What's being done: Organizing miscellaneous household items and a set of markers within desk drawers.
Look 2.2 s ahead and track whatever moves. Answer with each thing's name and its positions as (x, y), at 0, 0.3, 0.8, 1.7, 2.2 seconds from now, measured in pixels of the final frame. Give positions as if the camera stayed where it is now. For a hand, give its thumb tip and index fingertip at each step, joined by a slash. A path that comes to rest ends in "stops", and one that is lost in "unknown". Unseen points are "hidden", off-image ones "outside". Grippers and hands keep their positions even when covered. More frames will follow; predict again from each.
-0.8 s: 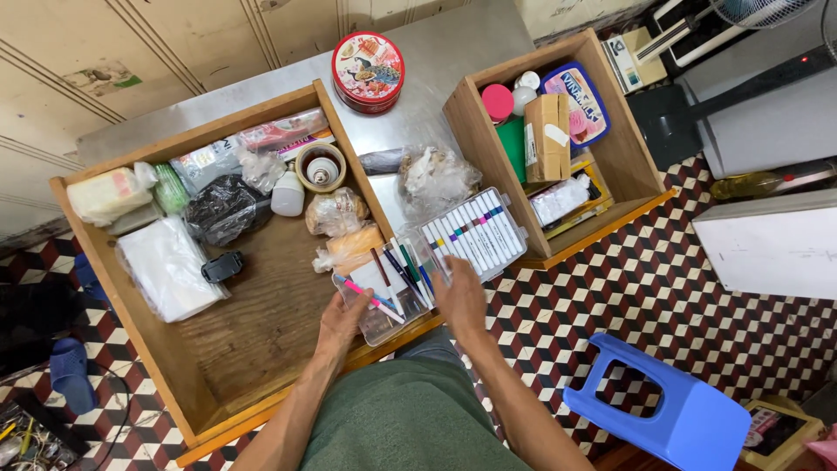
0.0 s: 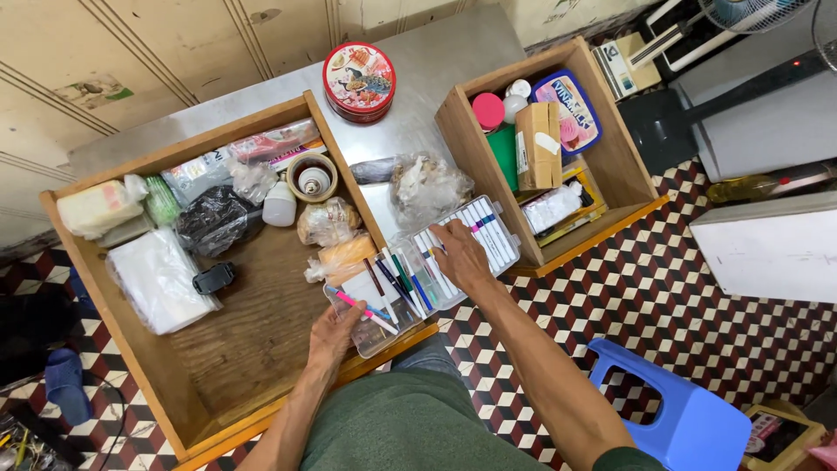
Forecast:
right hand: (436, 249)/(435, 226) (434, 252)/(435, 227) (432, 250)/(437, 225) (426, 273)/(444, 253) (428, 271)/(438, 257)

